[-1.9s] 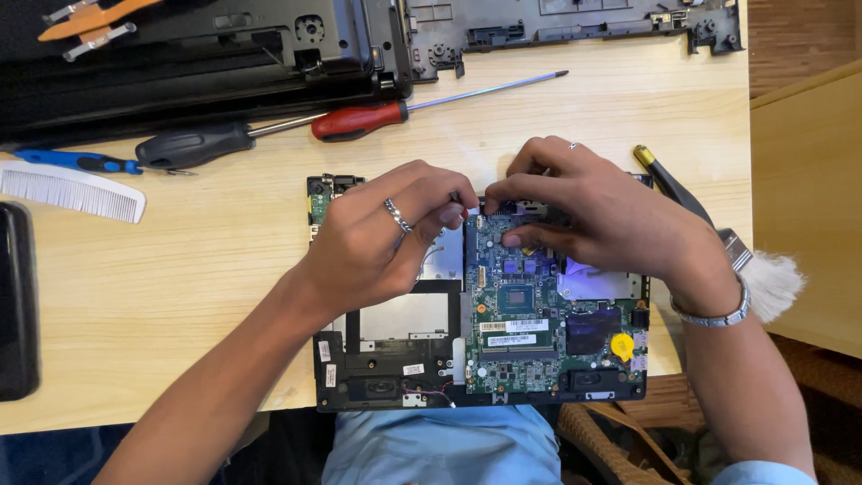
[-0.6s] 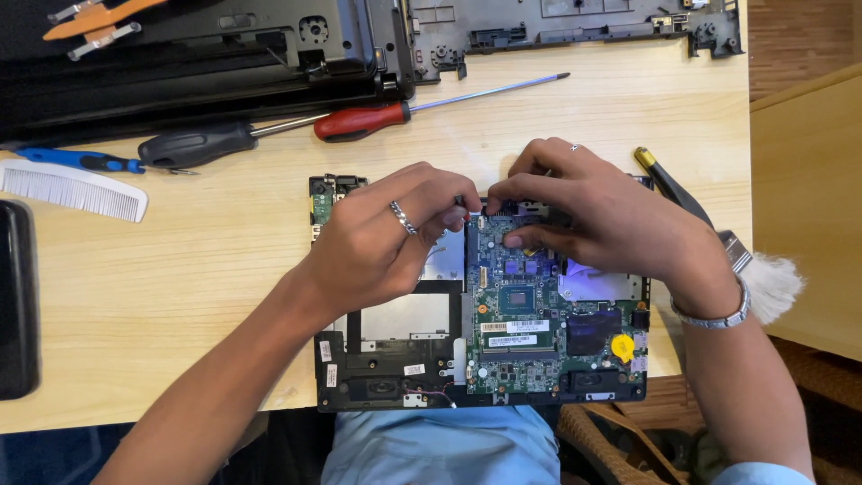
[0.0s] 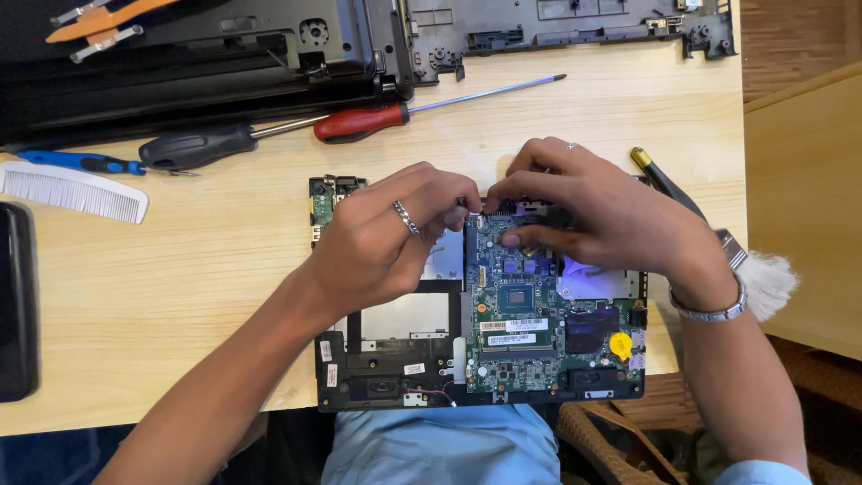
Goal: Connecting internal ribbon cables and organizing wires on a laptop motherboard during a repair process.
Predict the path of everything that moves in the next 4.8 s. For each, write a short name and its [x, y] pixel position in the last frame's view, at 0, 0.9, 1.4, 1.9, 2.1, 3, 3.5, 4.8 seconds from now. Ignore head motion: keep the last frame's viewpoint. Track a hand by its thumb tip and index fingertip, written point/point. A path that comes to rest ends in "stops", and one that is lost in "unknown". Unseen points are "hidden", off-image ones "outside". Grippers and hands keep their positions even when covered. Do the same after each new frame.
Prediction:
small red precision screwdriver: [465, 203] [477, 202] [479, 202] [481, 202] [479, 208] [477, 222] [487, 213] [499, 221]
left hand: [436, 203]/[473, 208] [477, 203]/[494, 207] [491, 216]/[510, 210] [489, 209]/[498, 198] [489, 219]/[518, 198] [502, 248]/[520, 202] [493, 224]/[491, 206] [503, 231]/[528, 205]
right hand: [506, 245]/[485, 205] [474, 212]/[480, 222] [474, 217]/[479, 215] [465, 221]/[474, 211] [469, 222]/[484, 219] [458, 222]/[501, 223] [463, 211]/[502, 211] [478, 214]/[517, 224]

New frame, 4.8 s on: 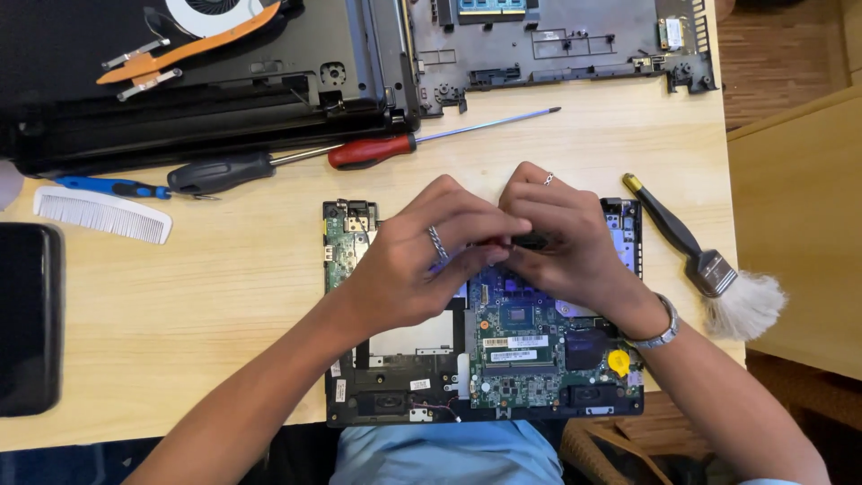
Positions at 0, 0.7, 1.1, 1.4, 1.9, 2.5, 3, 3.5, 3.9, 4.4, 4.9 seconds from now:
small red precision screwdriver: [498, 241] [492, 238] [495, 238] [497, 238] [499, 238] [469, 221] [468, 217] hidden hidden hidden hidden
left hand: [502, 251]/[524, 227] [503, 247]/[507, 231] [508, 239]/[513, 219] [502, 233]/[508, 221] [518, 264]/[529, 210] [469, 204]/[466, 207] [480, 223]/[480, 223] [497, 238]/[509, 240] [489, 230]/[513, 243] [496, 238]/[503, 233] [486, 228]/[510, 243]
right hand: [479, 235]/[515, 245] [476, 235]/[518, 242] [475, 231]/[501, 242] [476, 230]/[499, 230] [477, 248]/[490, 245] [486, 238]/[457, 210] [483, 240]/[462, 223] [489, 231]/[510, 247] [480, 225]/[501, 238] [478, 241]/[465, 237] [476, 230]/[509, 254]

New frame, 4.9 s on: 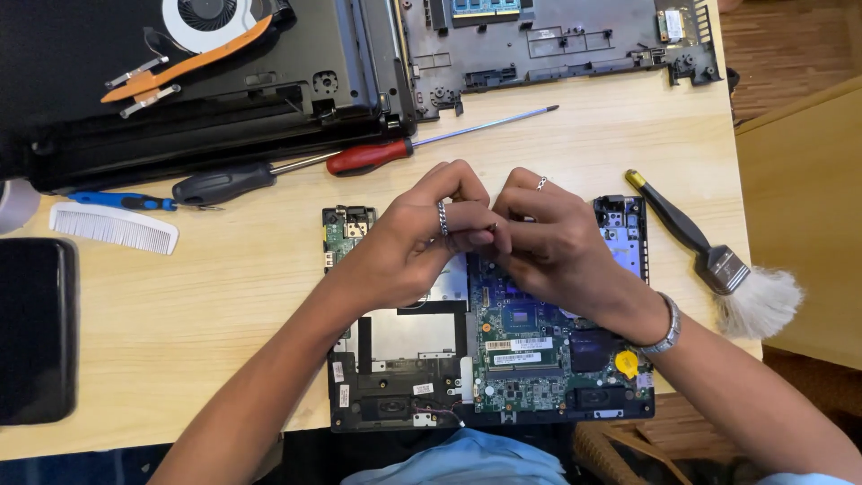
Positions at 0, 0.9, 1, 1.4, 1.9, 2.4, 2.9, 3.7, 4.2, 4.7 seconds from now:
small red precision screwdriver: hidden [408, 194] [409, 199] [411, 199] [415, 201] [397, 206] [414, 187] [574, 29] [571, 36] [560, 42]
display cable with gold connector: hidden [547, 260] [547, 260] [567, 254] [556, 254] [542, 256] stops
left hand: [484, 231]/[508, 245] [409, 160]/[395, 192] [407, 161]/[392, 193] [409, 161]/[392, 197] [412, 166]/[405, 194] [399, 170]/[379, 202] [414, 169]/[409, 183] [577, 27]/[579, 22] [571, 35]/[572, 32] [557, 45]/[566, 34]
right hand: [474, 233]/[509, 256] [523, 177]/[520, 176] [527, 196]/[523, 186] [590, 286]/[565, 259] [595, 275]/[577, 253] [550, 146]/[538, 136] [517, 167]/[503, 157] [508, 170]/[498, 162] [509, 171]/[499, 164] [527, 150]/[519, 143]

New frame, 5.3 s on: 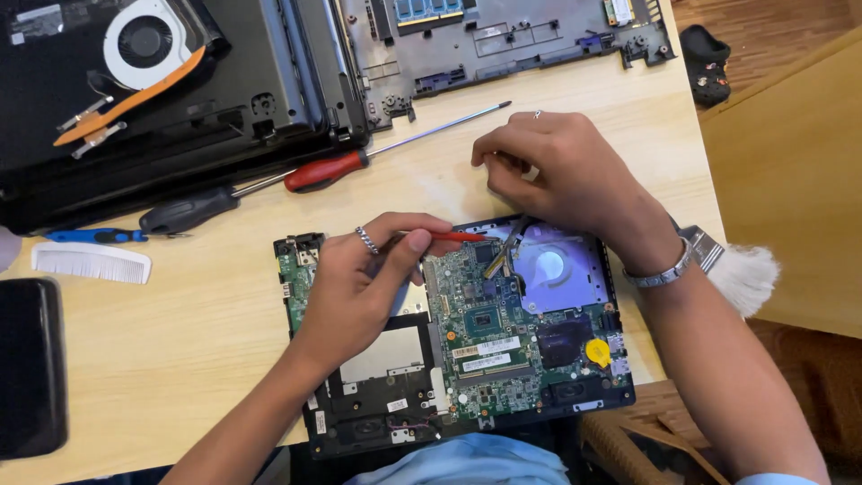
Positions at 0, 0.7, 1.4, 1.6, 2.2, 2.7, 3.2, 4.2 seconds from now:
right hand: [491, 162]/[480, 161] [487, 163]/[475, 159] [499, 165]/[491, 167] [511, 200]/[498, 209] [515, 230]/[499, 239] [509, 236]/[496, 229] [524, 252]/[499, 242] [522, 250]/[495, 243]

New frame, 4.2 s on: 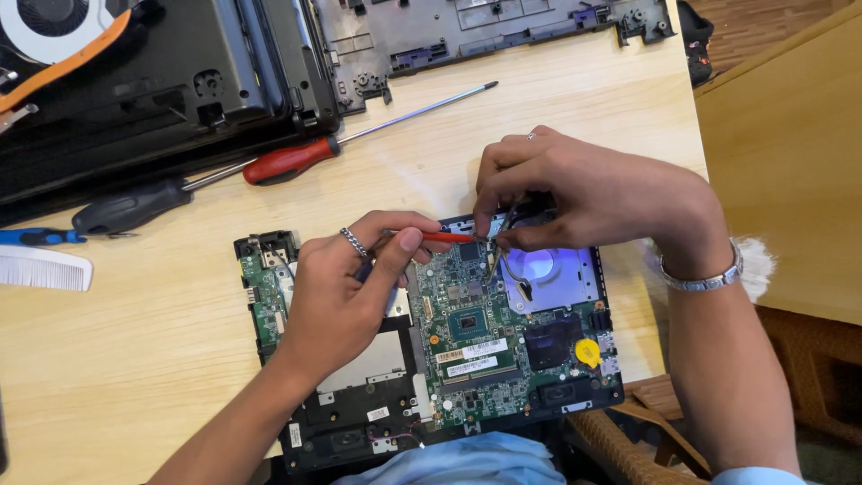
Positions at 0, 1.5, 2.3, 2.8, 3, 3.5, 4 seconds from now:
small red precision screwdriver: [438, 236] [435, 240] [456, 245] hidden hidden hidden hidden
display cable with gold connector: [497, 252] [499, 251] [493, 257] [489, 275] [487, 272] stops
left hand: [413, 237]/[434, 229] [413, 242]/[431, 232] [433, 251]/[449, 241] [502, 234]/[504, 225] [513, 229]/[507, 223] [495, 221]/[525, 203] [496, 223]/[524, 217]
right hand: [508, 248]/[480, 241] [503, 241]/[483, 223] [501, 244]/[467, 222] [492, 246]/[509, 231] [478, 243]/[505, 223] [487, 267]/[479, 235] [495, 246]/[483, 234]

